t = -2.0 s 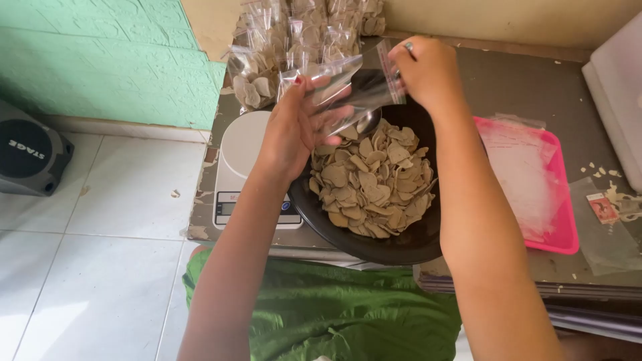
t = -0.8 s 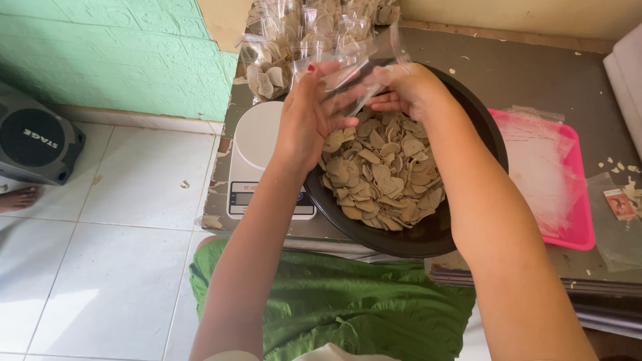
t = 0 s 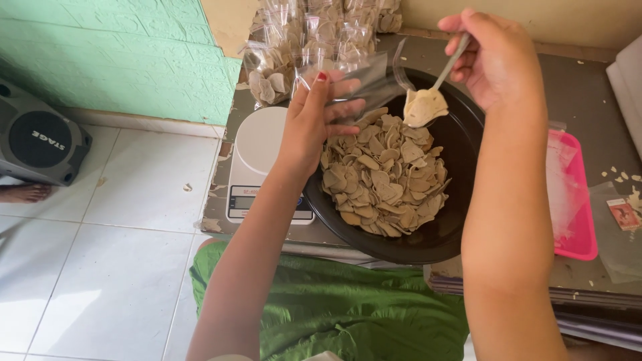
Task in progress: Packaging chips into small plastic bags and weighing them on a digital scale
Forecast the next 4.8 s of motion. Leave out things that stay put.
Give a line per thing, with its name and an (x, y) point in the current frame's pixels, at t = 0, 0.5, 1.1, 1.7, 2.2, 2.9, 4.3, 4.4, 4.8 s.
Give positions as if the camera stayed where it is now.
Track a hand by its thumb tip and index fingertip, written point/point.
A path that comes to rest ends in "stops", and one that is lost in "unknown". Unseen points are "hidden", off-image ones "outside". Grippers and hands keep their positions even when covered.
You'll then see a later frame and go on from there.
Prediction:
clear plastic bag: (353, 86) (355, 88) (347, 89) (347, 90) (344, 91) (342, 90) (357, 96) (357, 95) (314, 77)
metal spoon: (441, 78) (424, 51) (430, 61) (362, 107) (361, 108) (360, 110) (434, 56) (412, 57) (456, 9)
left hand: (323, 78)/(342, 76) (324, 76)/(345, 76) (300, 75)/(328, 66) (303, 77)/(333, 71) (303, 77)/(333, 72) (295, 78)/(323, 72) (325, 77)/(349, 77) (320, 79)/(347, 78) (278, 72)/(316, 60)
right hand: (464, 15)/(441, 27) outside/(462, 1) outside/(472, 4) (358, 89)/(358, 100) (357, 101)/(363, 93) (376, 75)/(370, 88) outside/(477, 9) outside/(445, 9) (553, 11)/outside

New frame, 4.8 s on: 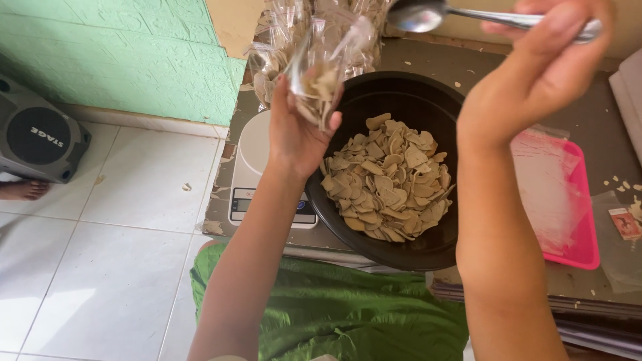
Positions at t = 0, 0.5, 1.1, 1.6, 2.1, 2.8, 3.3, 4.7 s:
clear plastic bag: (321, 80) (326, 78) (331, 77) (333, 79) (330, 77) (338, 80) (352, 94) (327, 75)
metal spoon: (471, 16) (373, 104) (369, 116) (365, 117) (358, 114) (405, 95) (463, 59) (441, 57)
left hand: (286, 74)/(324, 63) (314, 83)/(325, 76) (319, 83)/(327, 77) (313, 82)/(319, 69) (309, 83)/(318, 71) (315, 82)/(324, 80) (331, 82)/(357, 79) (285, 75)/(315, 67)
right hand: (571, 21)/(555, 4) (376, 57)/(370, 67) (373, 79)/(366, 89) (361, 97)/(359, 110) (363, 86)/(358, 101) (416, 39)/(405, 56) outside/(513, 11) outside/(493, 15)

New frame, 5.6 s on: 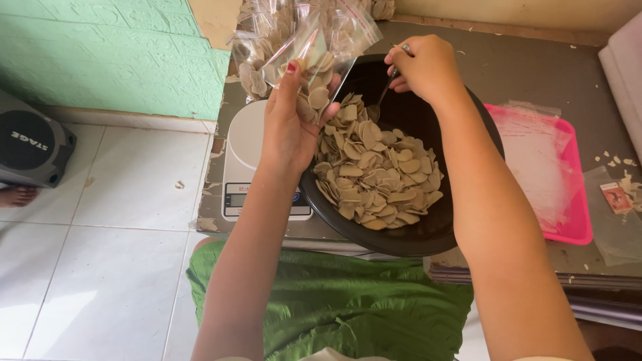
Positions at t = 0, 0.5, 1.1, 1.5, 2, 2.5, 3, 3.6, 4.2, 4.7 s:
clear plastic bag: (321, 68) (319, 66) (319, 64) (320, 63) (328, 62) (341, 78) (348, 85) (321, 62) (356, 69) (369, 96)
metal spoon: (385, 90) (369, 96) (366, 86) (374, 77) (406, 69) (444, 42) (414, 31) (433, 39) (421, 44) (431, 70)
left hand: (295, 66)/(314, 61) (293, 66)/(310, 62) (291, 64)/(307, 66) (291, 63)/(310, 58) (300, 64)/(313, 62) (325, 75)/(329, 83) (329, 77)/(341, 75) (309, 74)/(315, 78) (350, 108)/(339, 64) (377, 126)/(360, 106)
right hand: (396, 50)/(387, 67) (383, 61)/(374, 73) (386, 49)/(376, 64) (397, 39)/(387, 52) (434, 7)/(417, 27) outside outside outside (377, 49)/(383, 53) outside

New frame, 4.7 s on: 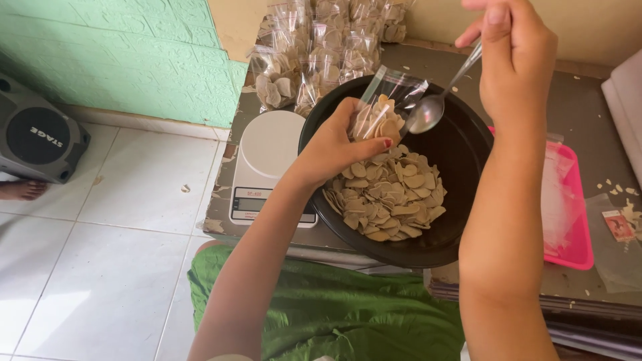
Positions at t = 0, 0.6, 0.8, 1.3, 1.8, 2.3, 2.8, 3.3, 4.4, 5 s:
clear plastic bag: (383, 112) (388, 122) (391, 124) (392, 126) (390, 128) (390, 126) (390, 127) (387, 126) (402, 143) (257, 149)
metal spoon: (443, 92) (437, 81) (432, 85) (435, 89) (434, 97) (442, 92) (421, 110) (443, 88) hidden hidden
left hand: (390, 140)/(374, 121) (390, 151)/(389, 129) (391, 154)/(389, 135) (391, 156)/(388, 136) (392, 159)/(388, 137) (392, 155)/(388, 135) (393, 159)/(391, 133) (392, 154)/(394, 124) (397, 173)/(403, 129) (268, 156)/(254, 131)
right hand: (497, 6)/(467, 11) (540, 3)/(510, 15) (533, 8)/(502, 21) (529, 16)/(501, 21) (514, 28)/(481, 35) (552, 16)/(524, 28) (479, 50)/(441, 54) (487, 22)/(472, 28) (392, 92)/(397, 71) (390, 93)/(401, 77)

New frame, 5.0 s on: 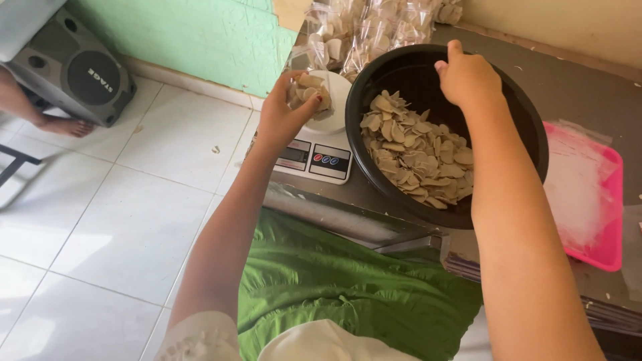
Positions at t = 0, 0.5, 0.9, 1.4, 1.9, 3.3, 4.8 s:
clear plastic bag: (309, 92) (322, 98) (322, 99) (323, 96) (323, 96) outside hidden
black bowl of chips: (446, 136) (449, 136) (452, 138) (455, 138) (454, 139) (449, 138) (438, 121)
left hand: (319, 99)/(308, 76) (325, 81)/(310, 85) (323, 80)/(301, 70) (278, 72)/(264, 71) (290, 70)/(289, 100) outside (410, 93)/(410, 61)
right hand: (442, 61)/(456, 49) (451, 64)/(463, 58) (453, 64)/(465, 58) (456, 64)/(468, 52) (455, 65)/(468, 48) (447, 5)/outside (476, 6)/(481, 6)

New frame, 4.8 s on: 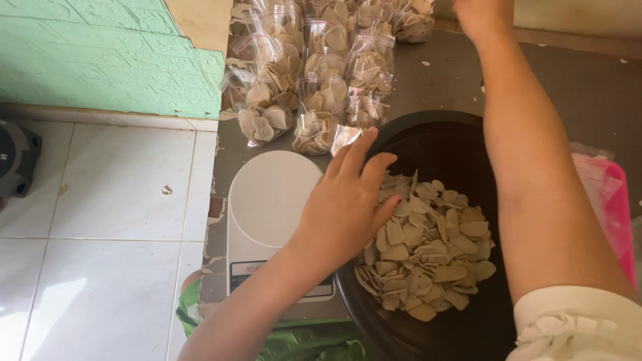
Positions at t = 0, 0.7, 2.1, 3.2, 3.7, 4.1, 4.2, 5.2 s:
metal spoon: hidden hidden (552, 193) (600, 241) (503, 243) (532, 186) (516, 195) (514, 186)
black bowl of chips: (441, 236) (473, 265) (489, 320) stops
clear plastic bag: hidden hidden (466, 174) (473, 223) (465, 232) (499, 181) (493, 191) (463, 177)
left hand: (397, 199)/(390, 158) (401, 202)/(395, 151) (445, 190)/(444, 185) (466, 249)/(454, 245) (455, 227)/(450, 239) (460, 224)/(415, 146) (453, 215)/(446, 173) (413, 187)/(431, 165)
right hand: (444, 7)/(450, 5) (594, 196)/(601, 188) outside/(580, 94) outside (612, 167)/(488, 182) outside/(584, 140) outside/(568, 142) outside/(548, 155)

